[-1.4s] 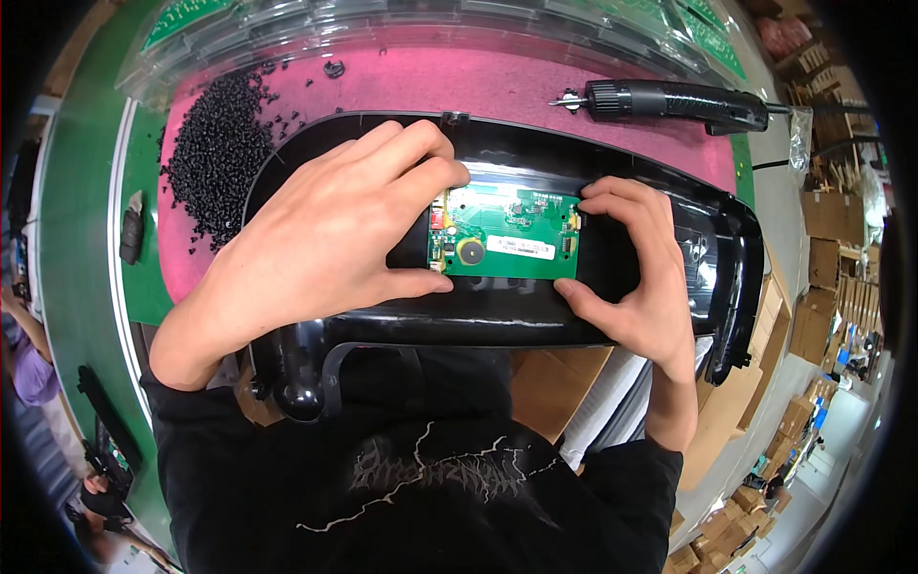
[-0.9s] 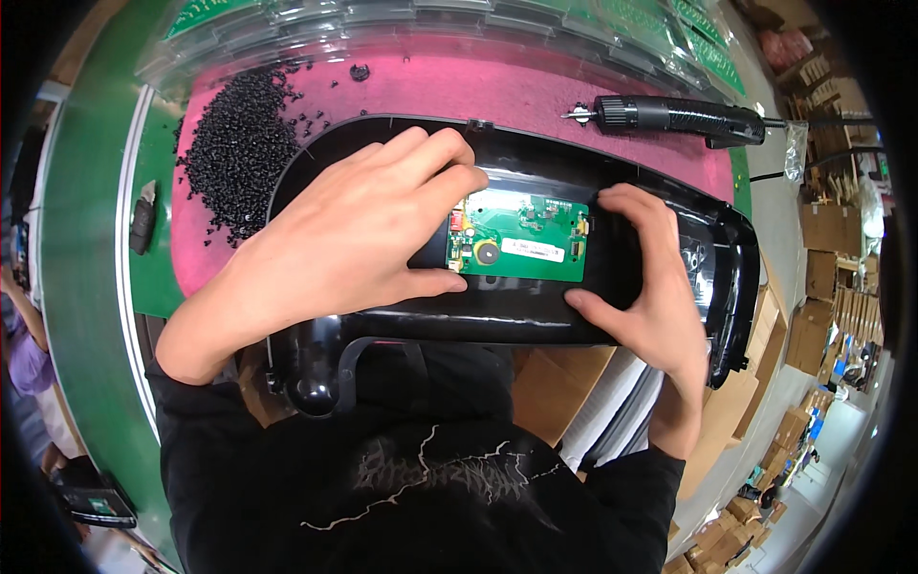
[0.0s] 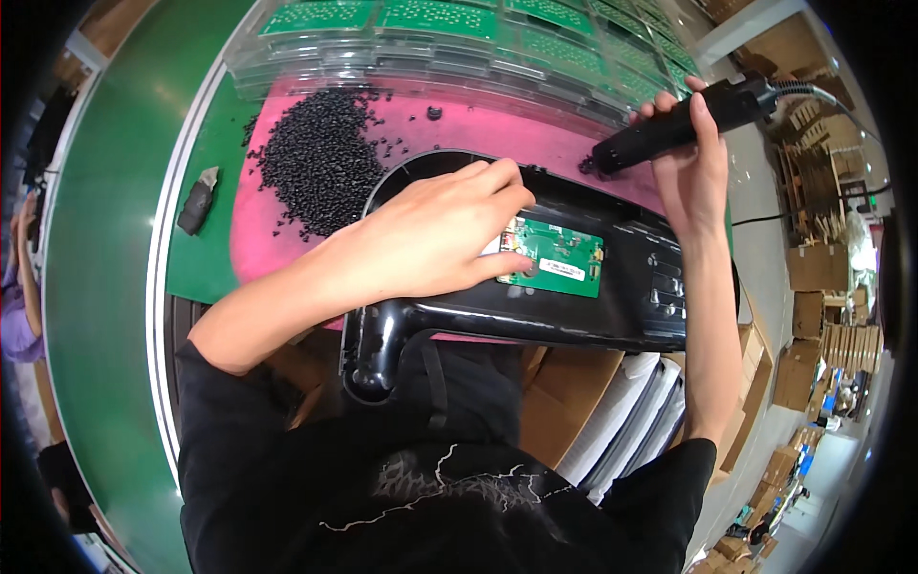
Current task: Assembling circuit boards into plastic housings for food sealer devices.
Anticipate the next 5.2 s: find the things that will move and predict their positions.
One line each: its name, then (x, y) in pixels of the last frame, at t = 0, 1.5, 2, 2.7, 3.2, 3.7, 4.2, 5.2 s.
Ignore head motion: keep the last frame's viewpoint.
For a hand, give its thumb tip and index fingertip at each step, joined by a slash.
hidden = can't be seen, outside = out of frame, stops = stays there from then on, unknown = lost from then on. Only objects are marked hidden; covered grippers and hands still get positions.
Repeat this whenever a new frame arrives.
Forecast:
black electric screwdriver: (681, 123) (695, 305) (691, 302) (709, 254) (691, 233) (680, 285) (640, 280) (642, 215)
left hand: (522, 264)/(523, 202) (529, 266)/(527, 246) (524, 267)/(533, 241) (517, 250)/(515, 234) (505, 274)/(518, 251) (519, 274)/(525, 255) (520, 266)/(529, 252) (509, 228)/(505, 215)
right hand: (703, 100)/(695, 82) (813, 401)/(822, 314) (793, 425)/(813, 329) (785, 266)/(755, 199) (759, 231)/(717, 185) (793, 345)/(784, 269) (782, 416)/(792, 294) (730, 218)/(654, 145)

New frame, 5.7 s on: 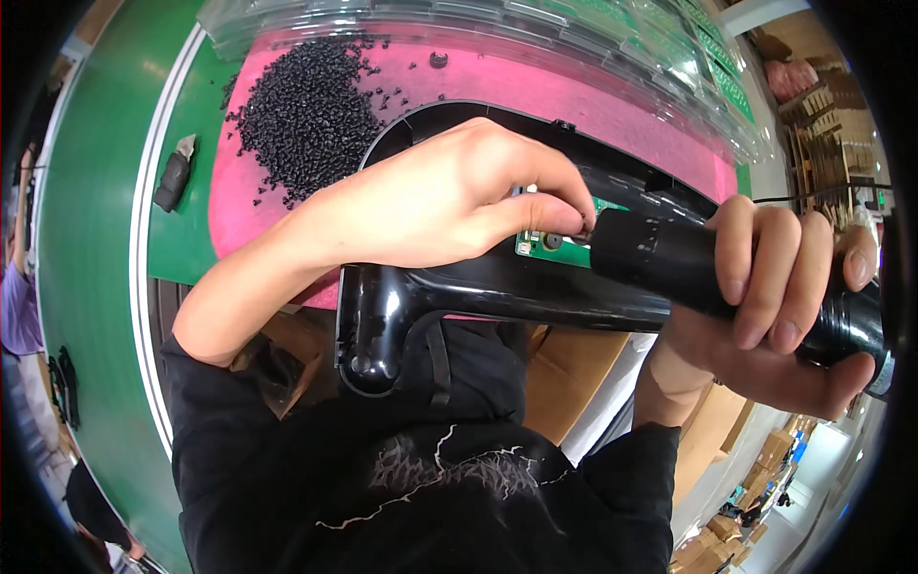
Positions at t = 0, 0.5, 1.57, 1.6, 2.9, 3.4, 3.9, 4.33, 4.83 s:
black plastic housing: (562, 234) (562, 234) (562, 234) (562, 234) (562, 234) (563, 237) (571, 269) (621, 257) hidden
green circuit board: (562, 234) (562, 234) (562, 234) (562, 234) (562, 234) (569, 233) (565, 259) (490, 249) hidden
black electric screwdriver: (734, 276) (714, 274) (737, 283) (742, 288) (755, 270) (731, 203) (708, 165) stops
left hand: (553, 225)/(562, 213) (546, 175)/(554, 164) (531, 243)/(530, 221) (536, 246)/(535, 224) (421, 416)/(438, 425) (359, 284)/(329, 298) (385, 375)/(407, 320) (245, 323)/(286, 242) unknown
right hand: (850, 402)/(857, 272) (796, 350)/(759, 209) (833, 382)/(814, 225) (845, 396)/(842, 250) (809, 311)/(764, 223) (802, 180)/(785, 178) unknown

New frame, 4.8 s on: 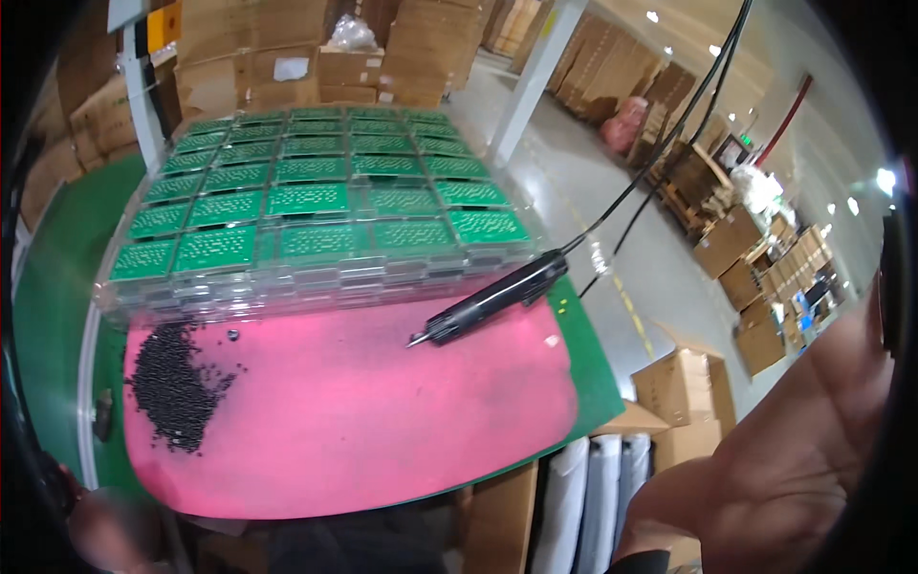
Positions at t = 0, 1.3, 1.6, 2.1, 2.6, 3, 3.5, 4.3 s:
black plastic housing: hidden hidden hidden (532, 473) (599, 502) (591, 457) (383, 440) (383, 440)

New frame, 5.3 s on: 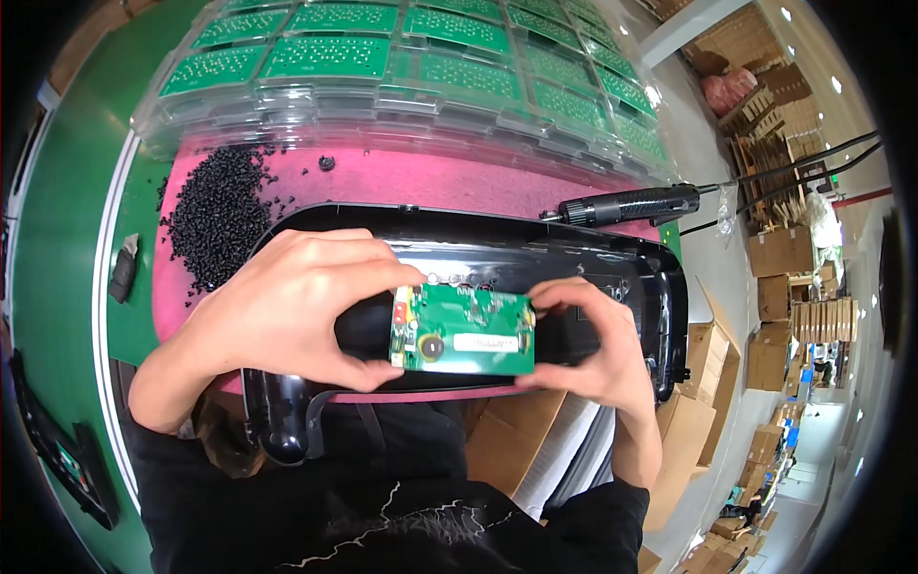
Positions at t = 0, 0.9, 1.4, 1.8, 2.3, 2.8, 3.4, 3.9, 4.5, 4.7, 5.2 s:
black electric screwdriver: (628, 207) (628, 207) (628, 207) (628, 207) (643, 207) (658, 173) (609, 248) (630, 284) (608, 294) (605, 288) (649, 312)
green circuit board: (462, 330) (449, 298) stops
left hand: (380, 359)/(422, 283) (368, 333)/(403, 261) (373, 336)/(406, 261) (378, 332)/(405, 257) (279, 177)/(278, 155) (268, 167)/(269, 161) (404, 271)/(411, 252) (396, 270)/(401, 250) (394, 274)/(395, 253) (392, 281)/(396, 253) (376, 255)/(382, 236)
right hand: (519, 383)/(539, 303) (509, 338)/(519, 278) (508, 338)/(520, 277) (514, 338)/(525, 269) (689, 207)/(691, 188) (688, 144)/(673, 123) (741, 253)/(711, 180) (761, 343)/(758, 248) (726, 380)/(732, 268) (722, 375)/(729, 262) (759, 369)/(737, 261)

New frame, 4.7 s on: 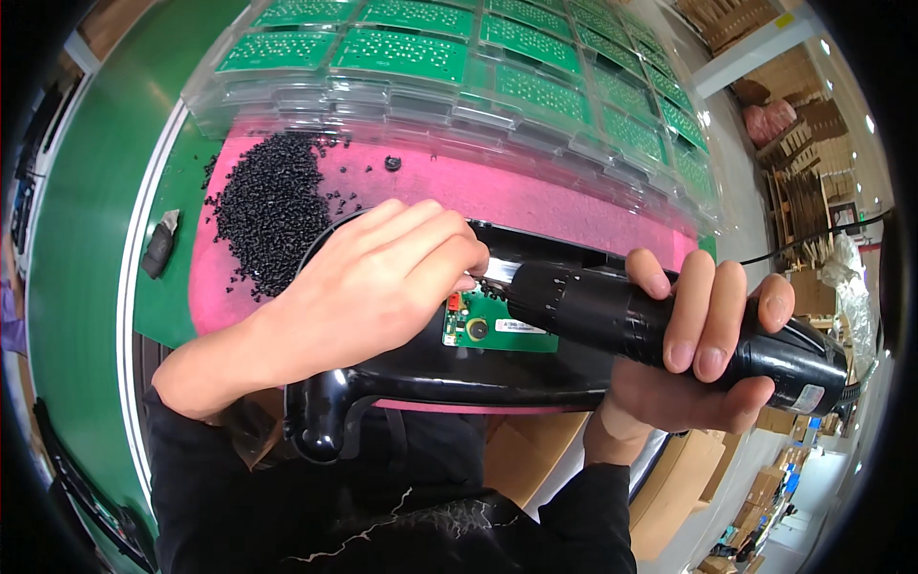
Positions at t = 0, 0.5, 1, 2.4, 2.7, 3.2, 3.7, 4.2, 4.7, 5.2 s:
black electric screwdriver: (667, 327) (703, 351) (701, 323) (673, 412) (662, 389) (632, 302) (638, 256) (677, 395) (661, 425) (610, 371)
left hand: (454, 294)/(464, 267) (443, 267)/(454, 249) (462, 338)/(459, 303) (470, 341)/(481, 320) (470, 312)/(485, 296) (459, 273)/(449, 260) (453, 285)/(443, 270) (468, 319)/(471, 298) (472, 304)/(474, 292) (468, 276)/(450, 273)
right hand: (760, 417)/(778, 318) (787, 414)/(782, 317) (758, 338)/(725, 266) (785, 502)/(800, 411) (776, 469)/(767, 354) (647, 300)/(615, 234) (545, 275)/(545, 222) (823, 454)/(803, 371) (750, 497)/(723, 371) (600, 462)/(586, 328)

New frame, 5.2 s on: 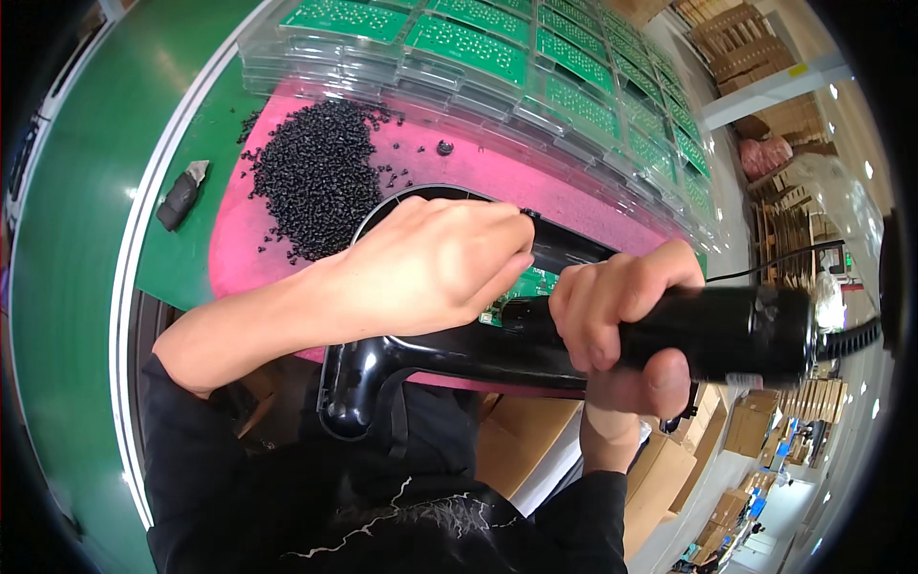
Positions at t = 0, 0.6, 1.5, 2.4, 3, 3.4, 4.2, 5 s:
black electric screwdriver: (663, 327) (681, 346) (702, 350) (702, 354) (699, 347) (663, 232) stops
black plastic housing: (524, 298) (524, 298) (524, 298) (524, 298) (524, 298) (519, 310) (107, 120) (58, 199)
green circuit board: (522, 294) (522, 294) (522, 294) (522, 294) (522, 294) (524, 306) (86, 99) (62, 199)
left hand: (512, 260)/(496, 255) (492, 301)/(494, 281) (468, 234)/(497, 216) (479, 281)/(494, 273) (480, 276)/(498, 269) (458, 225)/(472, 198) (50, 224)/(35, 192) (77, 187)/(77, 175)
right hand: (671, 388)/(641, 297) (754, 401)/(715, 319) (752, 378)/(720, 321) (753, 384)/(733, 336) (730, 380)/(707, 316) (735, 314)/(726, 284) (504, 432)/(525, 428) (528, 458)/(522, 445)

